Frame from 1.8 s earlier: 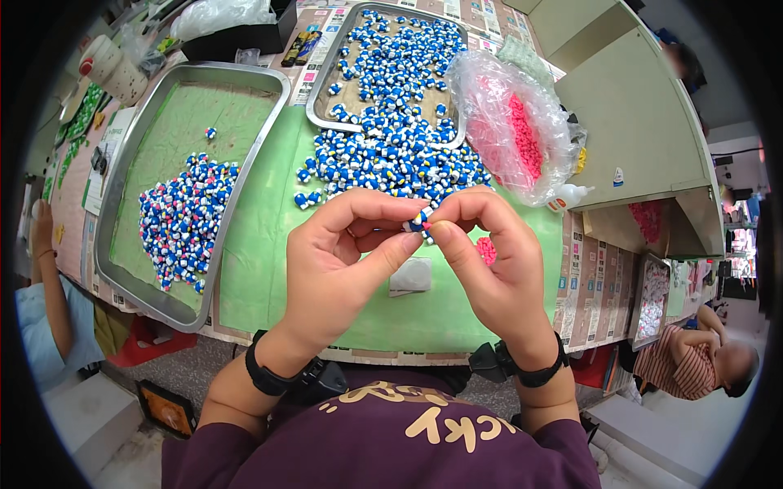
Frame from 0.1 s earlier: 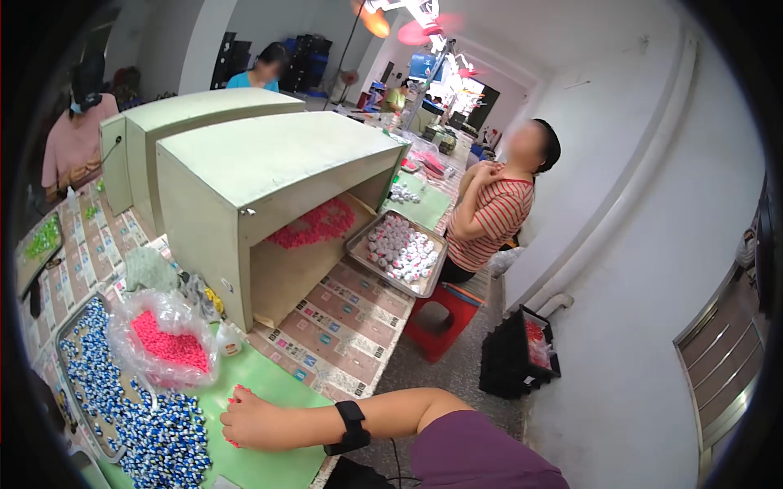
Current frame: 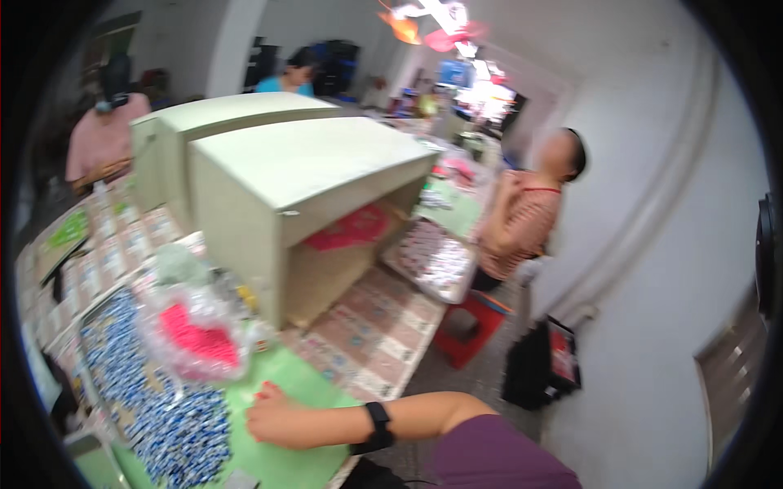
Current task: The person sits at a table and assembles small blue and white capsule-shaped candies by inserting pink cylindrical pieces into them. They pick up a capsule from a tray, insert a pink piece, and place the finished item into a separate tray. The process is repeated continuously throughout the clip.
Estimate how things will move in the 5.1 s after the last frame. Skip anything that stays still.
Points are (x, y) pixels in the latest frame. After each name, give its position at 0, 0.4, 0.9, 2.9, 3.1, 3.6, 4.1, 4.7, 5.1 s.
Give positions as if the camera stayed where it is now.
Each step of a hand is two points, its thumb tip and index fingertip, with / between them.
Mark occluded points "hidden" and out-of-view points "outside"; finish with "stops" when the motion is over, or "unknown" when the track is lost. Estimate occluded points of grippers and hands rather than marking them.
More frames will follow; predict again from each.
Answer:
left hand: outside outside outside/(200, 485) (207, 478)/(212, 482) (221, 468)/(224, 462) (205, 485)/(199, 476) (227, 485)/(217, 480) outside/(206, 481) (200, 485)/(193, 466)
right hand: (268, 435)/(266, 432) (279, 437)/(278, 430) (258, 444)/(256, 441) (224, 485)/(218, 477) (234, 464)/(225, 462) (252, 463)/(249, 462) (247, 467)/(244, 464) (247, 466)/(243, 463) (218, 467)/(215, 464)

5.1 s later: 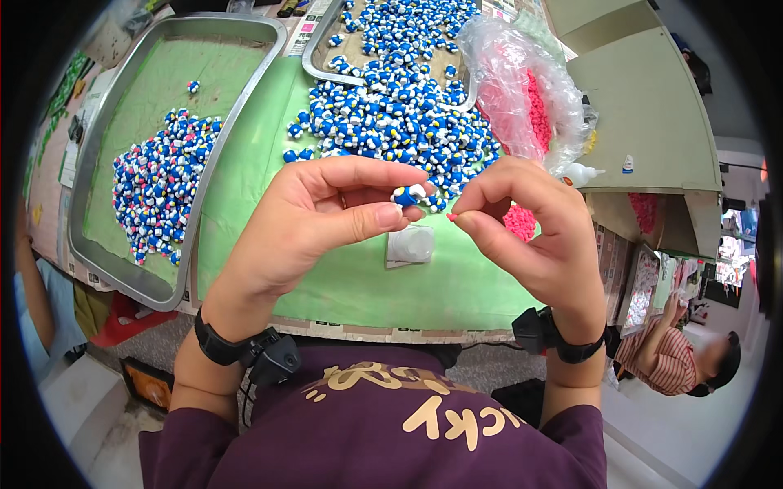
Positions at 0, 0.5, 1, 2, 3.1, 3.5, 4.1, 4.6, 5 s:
blue and white capsule: (409, 196) (354, 170) (367, 188) (415, 200) hidden hidden hidden hidden hidden
blue and white capsule: hidden hidden hidden hidden hidden hidden (337, 207) (360, 204) (383, 212)
left hand: (395, 207)/(412, 178) (351, 180)/(366, 147) (365, 192)/(378, 170) (413, 224)/(418, 185) (301, 190)/(301, 170) (327, 184)/(319, 169) (343, 219)/(353, 197) (360, 213)/(374, 191) (367, 215)/(382, 204)
right hand: (462, 221)/(470, 217) (447, 237)/(454, 236) (445, 237)/(450, 233) (434, 210)/(458, 203) (493, 252)/(494, 248) (493, 261)/(496, 256) (496, 262)/(496, 256) (504, 230)/(507, 226) (483, 217)/(478, 211)

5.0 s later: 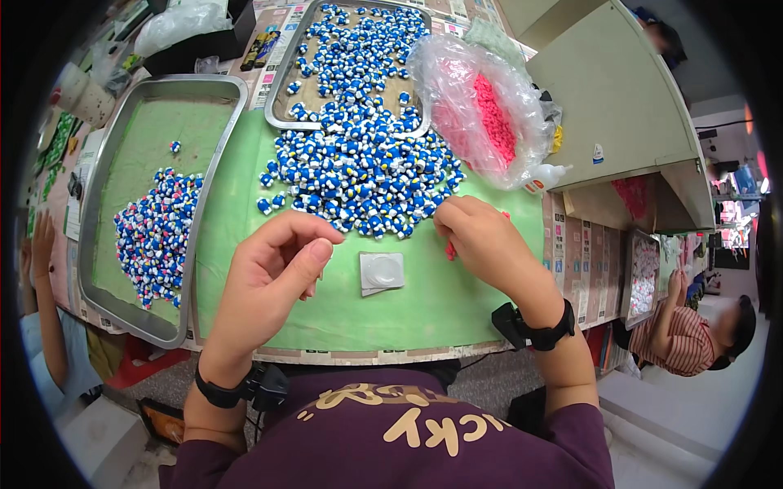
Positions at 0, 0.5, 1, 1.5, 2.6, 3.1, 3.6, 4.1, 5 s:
blue and white capsule: (341, 247) (370, 254) (355, 242) (332, 233) (332, 236) (129, 264) hidden hidden hidden
small pink piece: hidden hidden hidden hidden hidden hidden hidden (450, 260) (403, 256)
left hand: (327, 252)/(340, 239) (386, 257)/(397, 259) (378, 241)/(394, 241) (327, 248)/(338, 221) (331, 254)/(316, 235) (135, 263)/(130, 262) (221, 227)/(213, 211) (305, 234)/(301, 228) (390, 265)/(393, 254)
right hand: (452, 234)/(445, 229) (409, 278)/(411, 274) (424, 260)/(438, 260) (411, 262)/(414, 259) (428, 234)/(478, 214) (467, 244)/(469, 241) (458, 249)/(453, 249) (456, 249)/(461, 246) (410, 269)/(447, 266)

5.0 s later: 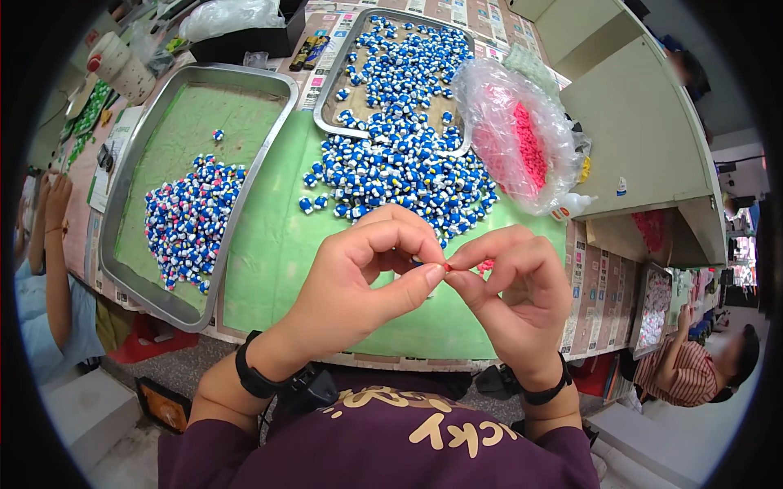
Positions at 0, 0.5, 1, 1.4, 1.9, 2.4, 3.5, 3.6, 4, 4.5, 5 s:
blue and white capsule: hidden hidden (363, 242) (416, 235) (432, 232) (370, 242) hidden hidden hidden hidden hidden
small pink piece: (447, 267) (435, 277) (441, 267) (447, 258) hidden hidden hidden hidden hidden hidden hidden
left hand: (434, 274)/(437, 264) (411, 275)/(424, 263) (358, 254)/(368, 223) (403, 253)/(409, 218) (423, 257)/(423, 225) (358, 258)/(357, 237) (298, 213)/(301, 193) (302, 215)/(301, 197) (314, 212)/(302, 198) (392, 258)/(395, 249) (423, 254)/(432, 246)
right hand: (452, 279)/(487, 280) (448, 281)/(480, 284) (450, 277)/(448, 278) (454, 257)/(495, 272) (442, 243)/(478, 266) (503, 252)/(543, 245) (491, 248)/(491, 249) (491, 248)/(491, 248) (495, 248)/(496, 248) (480, 250)/(477, 252) (488, 252)/(489, 248)

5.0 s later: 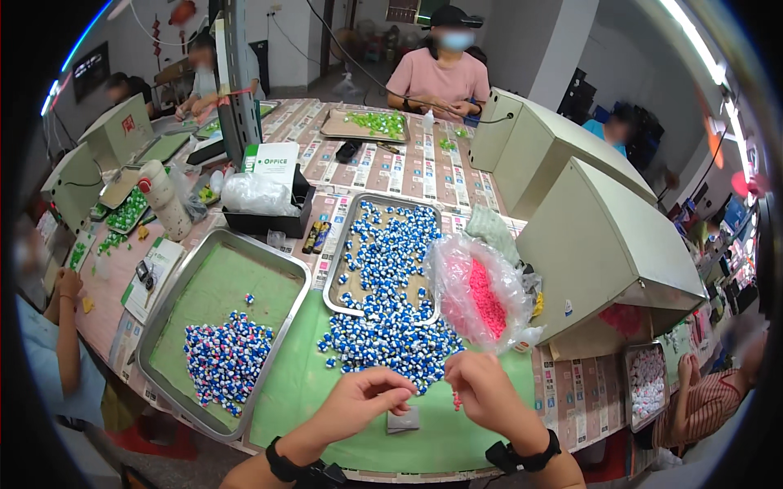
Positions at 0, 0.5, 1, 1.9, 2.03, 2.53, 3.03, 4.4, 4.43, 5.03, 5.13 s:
blue and white capsule: hidden hidden hidden (405, 375) (412, 373) (415, 377) (247, 348) hidden hidden hidden hidden
small pink piece: hidden (421, 395) (424, 397) (414, 394) (413, 381) hidden hidden hidden hidden hidden hidden
left hand: (405, 394)/(412, 389) (412, 401)/(417, 395) (407, 396)/(409, 388) (394, 387)/(392, 364) (401, 387)/(394, 364) (405, 389)/(402, 380) (249, 356)/(244, 351) (404, 396)/(417, 385) (409, 397)/(422, 386) (414, 415)/(423, 411) (405, 410)/(413, 404)
right hand: (457, 388)/(454, 385) (426, 400)/(440, 399) (436, 400)/(444, 397) (422, 393)/(445, 392) (419, 382)/(444, 384) (414, 383)/(442, 384) (475, 380)/(477, 376) (434, 399)/(447, 398) (431, 398)/(444, 399) (434, 419)/(436, 416) (437, 414)/(438, 412)

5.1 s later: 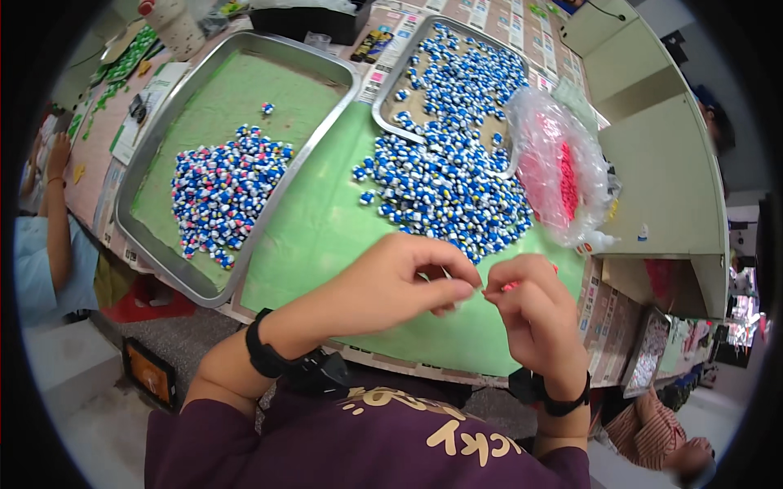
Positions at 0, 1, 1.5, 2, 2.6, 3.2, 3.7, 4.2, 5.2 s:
blue and white capsule: hidden (493, 250) (487, 271) (222, 175) hidden hidden hidden hidden hidden
small pink piece: (485, 292) (496, 261) hidden hidden hidden hidden hidden hidden hidden
heap of blue and white capsules with pink pieces: (226, 193) (226, 193) (226, 193) (226, 193) (237, 176) (211, 179) stops
left hand: (462, 289)/(471, 283) (479, 274)/(488, 229) (472, 286)/(491, 260) (231, 193)/(231, 165) (216, 199)/(222, 158) (432, 53)/(447, 39) (517, 94)/(519, 79) (442, 159)/(448, 154) (387, 166)/(388, 155)
right hand: (497, 304)/(505, 305) (500, 265)/(537, 290) (482, 278)/(525, 277) (550, 271)/(579, 252) (553, 271)/(572, 262) (466, 320)/(489, 283) (353, 328)/(373, 244) (343, 307)/(363, 247) (524, 288)/(538, 240)

